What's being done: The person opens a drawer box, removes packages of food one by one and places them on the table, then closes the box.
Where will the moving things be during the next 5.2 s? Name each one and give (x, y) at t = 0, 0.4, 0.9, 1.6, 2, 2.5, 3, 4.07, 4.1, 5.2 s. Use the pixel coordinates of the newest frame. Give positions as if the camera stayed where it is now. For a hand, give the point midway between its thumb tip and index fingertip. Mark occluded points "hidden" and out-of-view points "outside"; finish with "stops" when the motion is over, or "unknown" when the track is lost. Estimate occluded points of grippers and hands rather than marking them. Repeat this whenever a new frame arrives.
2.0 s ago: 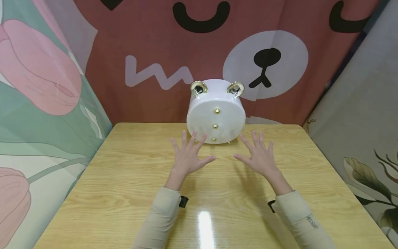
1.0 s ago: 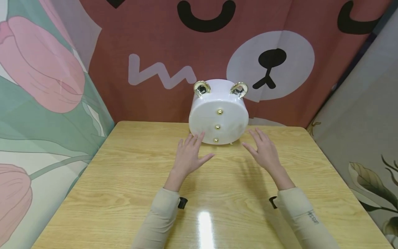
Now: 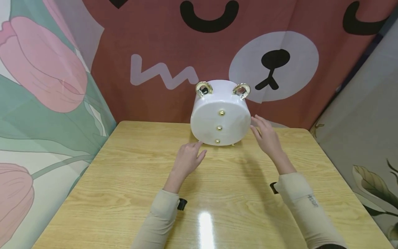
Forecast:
left hand: (206, 147) (205, 148) (205, 151) (207, 152) (208, 153) (209, 154) (209, 154) (211, 153) (212, 153) (218, 143)
right hand: (253, 123) (253, 114) (249, 107) (246, 105) (246, 104) (243, 102) (240, 100) stops

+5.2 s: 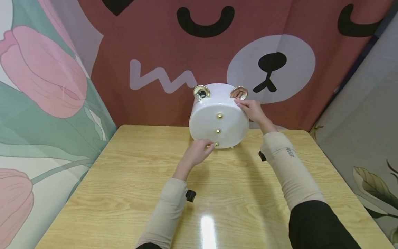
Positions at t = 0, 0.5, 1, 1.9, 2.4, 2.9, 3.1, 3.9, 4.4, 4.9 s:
left hand: (216, 145) (215, 141) (218, 139) (222, 135) (223, 132) (222, 128) (222, 126) (221, 120) (222, 118) (222, 116)

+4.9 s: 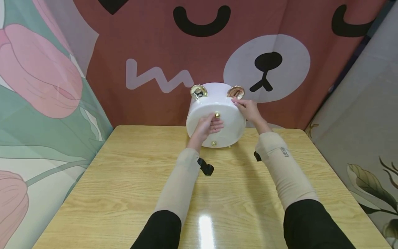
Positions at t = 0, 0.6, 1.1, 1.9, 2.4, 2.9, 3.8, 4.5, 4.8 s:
left hand: (219, 116) (219, 114) (219, 113) (219, 113) (219, 112) (218, 116) (219, 122) (219, 126) (219, 128)

